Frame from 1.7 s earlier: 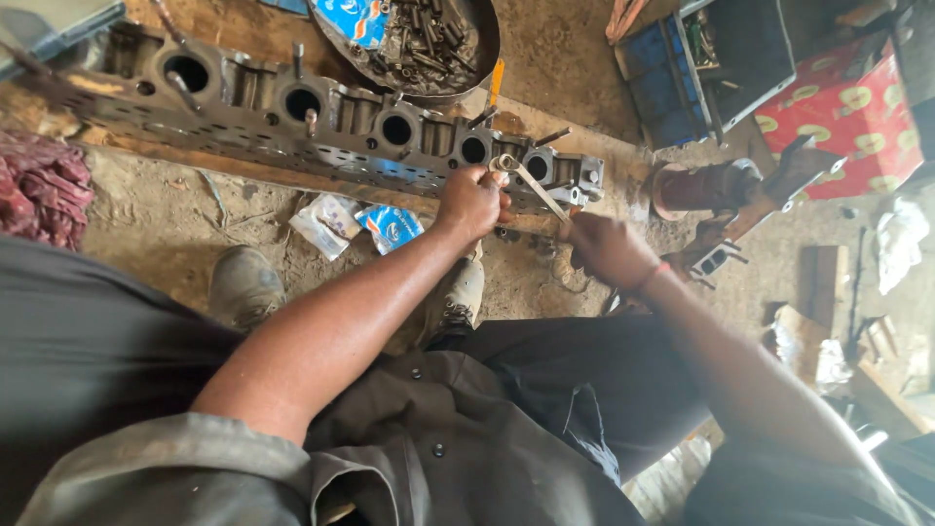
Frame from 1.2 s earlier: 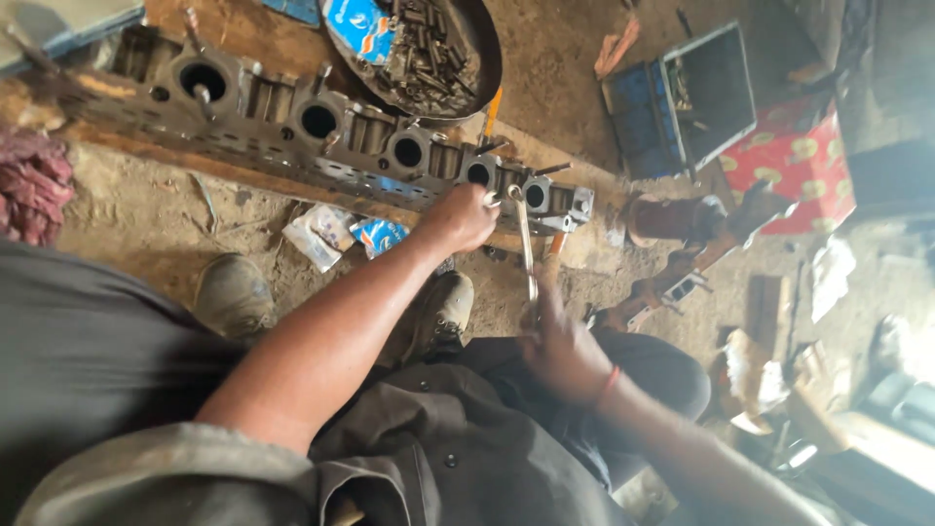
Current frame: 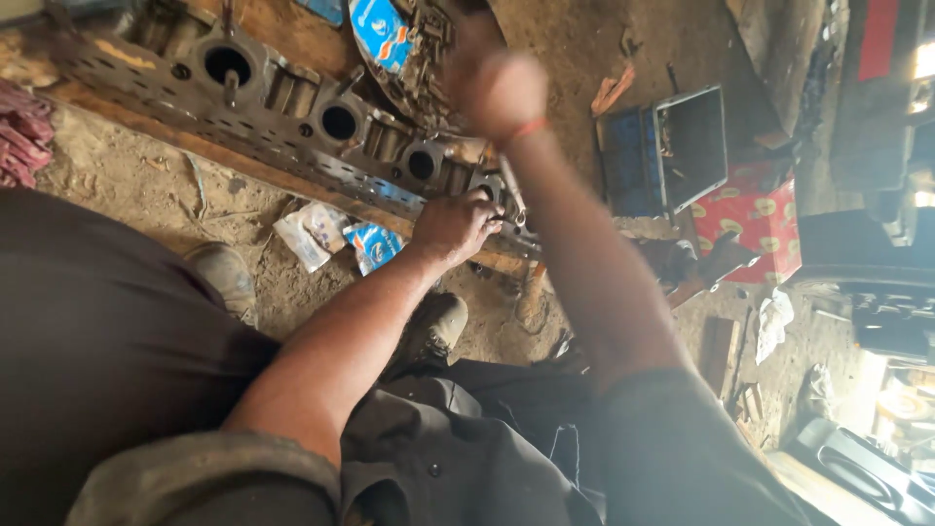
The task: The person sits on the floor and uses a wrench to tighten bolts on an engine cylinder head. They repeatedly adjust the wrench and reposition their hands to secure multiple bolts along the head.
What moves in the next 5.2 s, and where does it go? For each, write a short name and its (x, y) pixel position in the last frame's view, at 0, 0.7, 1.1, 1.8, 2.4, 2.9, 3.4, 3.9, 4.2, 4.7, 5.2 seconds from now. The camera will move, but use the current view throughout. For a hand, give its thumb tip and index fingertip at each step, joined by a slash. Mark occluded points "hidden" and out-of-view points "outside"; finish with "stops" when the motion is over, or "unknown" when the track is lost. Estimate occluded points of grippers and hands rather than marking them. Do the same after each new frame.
long silver double-ended ring wrench: (505, 169) (542, 242) (561, 279) (509, 149) (515, 157) (507, 171) (486, 196) (509, 282) (465, 262) (477, 256) (480, 254)
silver open-ended wrench: (491, 213) (501, 224) (506, 230) (493, 220) (488, 230) (498, 227) hidden hidden hidden (472, 260) (472, 258)
left hand: (500, 227)/(498, 215) (492, 217)/(497, 195) (501, 235)/(504, 220) (497, 224)/(494, 219) (501, 222)/(500, 225) (510, 220)/(514, 229) (526, 205)/(517, 216) (497, 226)/(511, 270) (515, 186)/(503, 210) (489, 191)/(501, 193) (487, 189)/(502, 204)
right hand: (454, 77)/(464, 63) (427, 110)/(423, 95) (571, 322)/(577, 305) (458, 15)/(476, 16) outside (453, 13)/(454, 14) (363, 114)/(384, 111) (406, 372)/(425, 349) (511, 276)/(534, 267) (513, 216)/(511, 204) (517, 215)/(508, 205)

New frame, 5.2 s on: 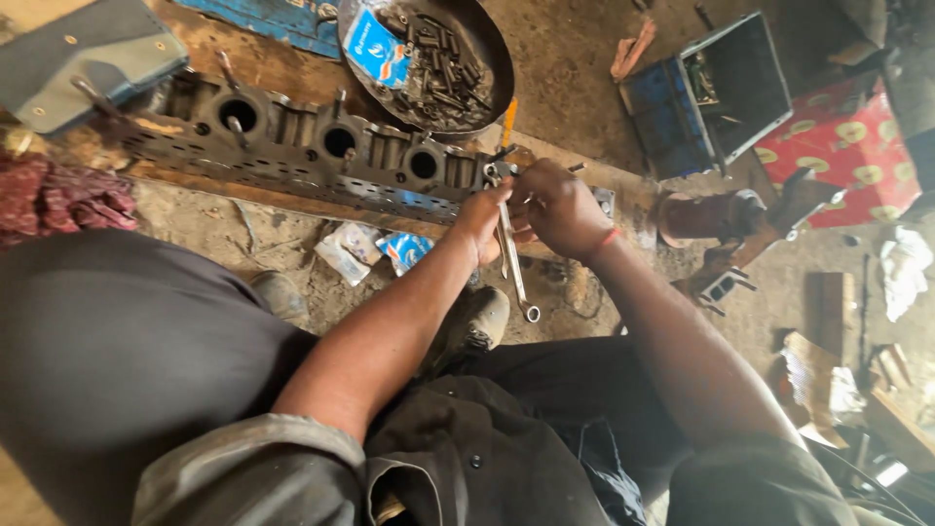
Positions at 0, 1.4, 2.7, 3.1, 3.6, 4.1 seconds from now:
long silver double-ended ring wrench: (511, 245) (488, 243) stops
silver open-ended wrench: (504, 251) (483, 247) (480, 251) stops
left hand: (507, 181)/(524, 192) (497, 170)/(512, 183) (494, 178)/(502, 197) stops
right hand: (530, 197)/(520, 189) (504, 191)/(506, 182) (504, 201)/(504, 189) (506, 192)/(511, 182) (512, 193)/(519, 189) (503, 193)/(508, 185)

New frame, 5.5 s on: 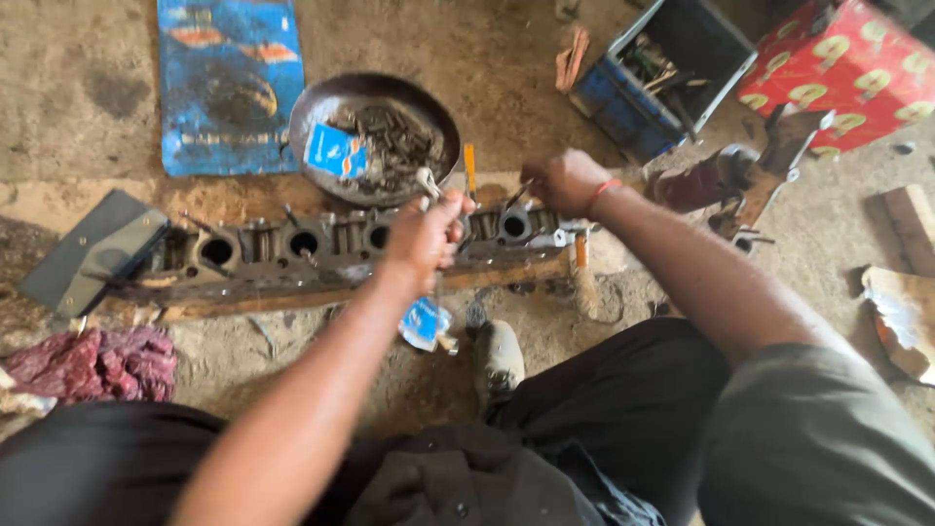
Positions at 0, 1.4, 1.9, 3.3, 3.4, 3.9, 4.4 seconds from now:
long silver double-ended ring wrench: (435, 260) (365, 320) (362, 324) (413, 255) (412, 246) (420, 259) (384, 277)
silver open-ended wrench: hidden hidden hidden (420, 266) (422, 267) (438, 203) (579, 211)
left hand: (455, 197)/(466, 211) (406, 248)/(419, 272) (392, 269)/(409, 290) (360, 164)/(389, 211) (357, 158)/(376, 212) (386, 205)/(404, 204) (405, 220)/(412, 242)
right hand: (530, 191)/(524, 186) (521, 188)/(530, 172) (519, 197)/(530, 178) (429, 234)/(424, 243) (427, 247)/(413, 268) (452, 226)/(445, 238) (568, 197)/(579, 208)

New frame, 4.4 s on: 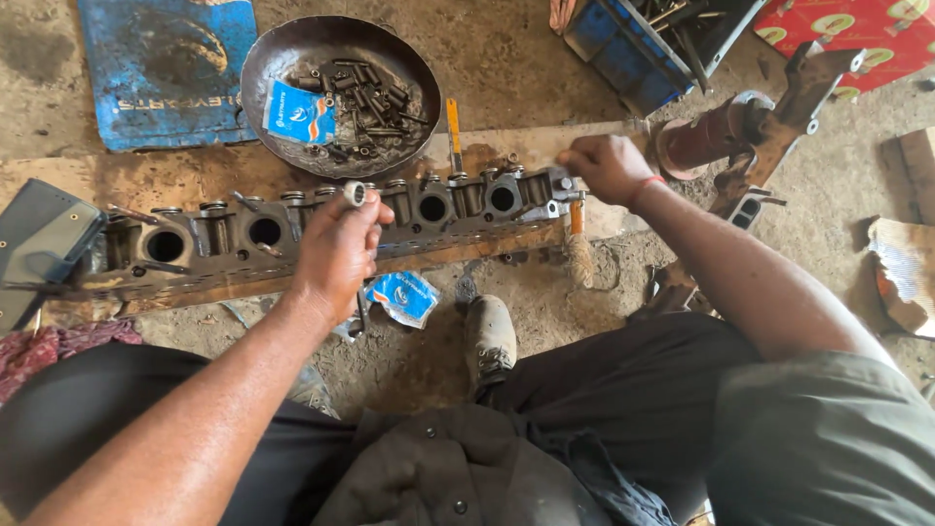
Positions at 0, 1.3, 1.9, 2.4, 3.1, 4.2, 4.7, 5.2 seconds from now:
long silver double-ended ring wrench: (356, 263) (366, 255) (371, 247) (370, 246) (373, 242) (372, 237) stops
silver open-ended wrench: (573, 172) hidden (551, 189) (529, 122) hidden (560, 173) (531, 130) (568, 174)
left hand: (375, 198)/(385, 222) (386, 232)/(388, 237) (389, 227)/(388, 231) stops
right hand: (561, 158)/(572, 169) (447, 150)/(459, 140) (567, 231)/(562, 184) (491, 61)/(492, 45) (461, 153)/(457, 145) (574, 186)/(581, 178) (500, 69)/(501, 52) (585, 195)/(595, 185)

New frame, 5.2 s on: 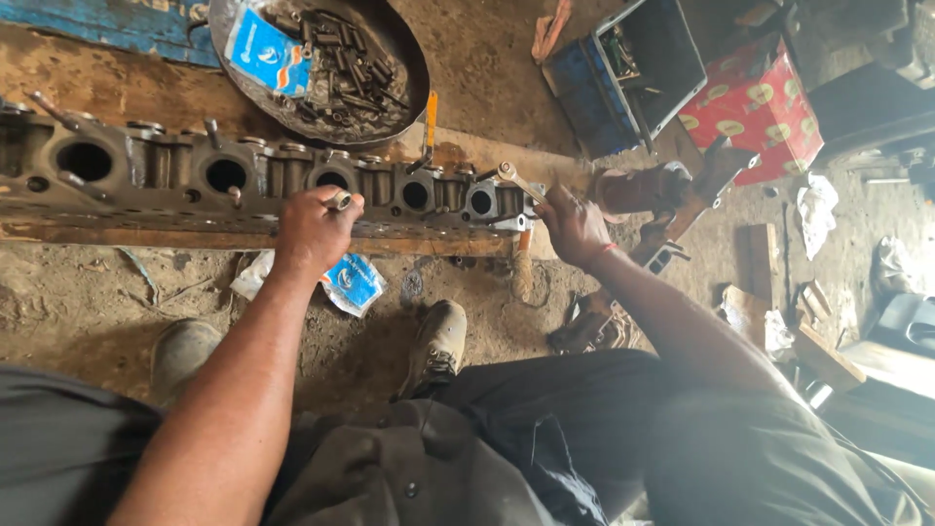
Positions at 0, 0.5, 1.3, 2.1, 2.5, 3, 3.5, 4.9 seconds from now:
long silver double-ended ring wrench: (337, 205) (340, 210) (355, 188) (340, 207) (331, 207) (333, 206) (338, 205) (345, 184)
silver open-ended wrench: (532, 191) (494, 193) (537, 177) (539, 163) (540, 155) (532, 180) (532, 201) (535, 151)
left hand: (362, 201)/(357, 213) (366, 203)/(357, 209) (372, 189)/(362, 186) (375, 196)/(385, 193) (359, 200)/(356, 207) (360, 201)/(355, 209) (364, 201)/(358, 207) (365, 186)/(357, 189)
right hand: (544, 214)/(552, 208) (477, 218)/(478, 211) (536, 193)/(546, 195) (501, 154)/(509, 152) (520, 167)/(511, 164) (513, 169)/(515, 171) (532, 231)/(522, 192) (509, 169)/(511, 153)

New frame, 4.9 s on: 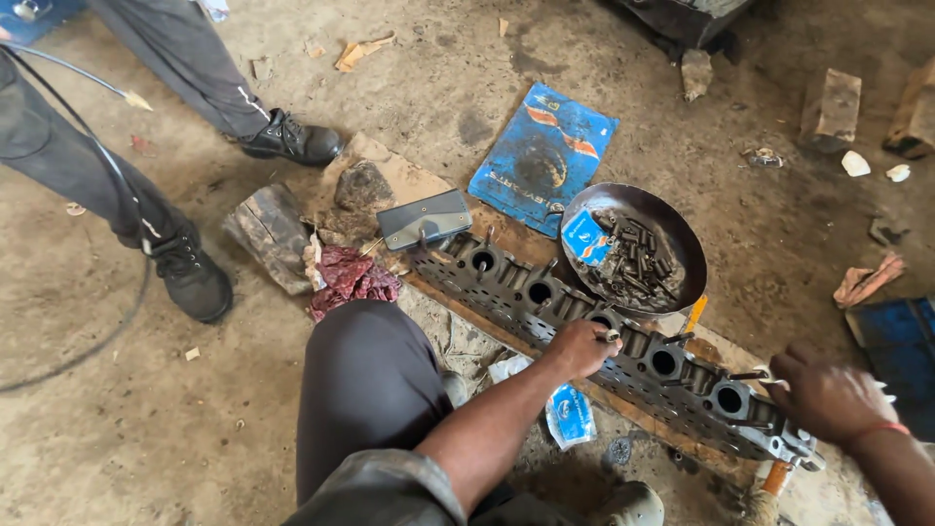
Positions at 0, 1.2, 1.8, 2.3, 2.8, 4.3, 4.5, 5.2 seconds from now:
long silver double-ended ring wrench: (606, 338) (611, 339) (611, 338) (612, 338) (603, 343) (654, 404) (656, 408) (584, 365)
silver open-ended wrench: (811, 384) (799, 380) (796, 381) (800, 386) hidden (670, 385) (661, 383) hidden
left hand: (622, 345)/(613, 345) (622, 350)/(612, 336) (624, 348)/(610, 334) (623, 350)/(611, 335) (628, 350)/(639, 351) (646, 327)/(679, 352) (657, 328)/(691, 355) (621, 313)/(624, 336)
right hand: (771, 389)/(778, 375) (751, 371)/(779, 394) (761, 367)/(774, 370) (748, 379)/(775, 375) (752, 381)/(777, 388) (687, 403)/(670, 367) (685, 389)/(670, 360) (772, 379)/(782, 372)

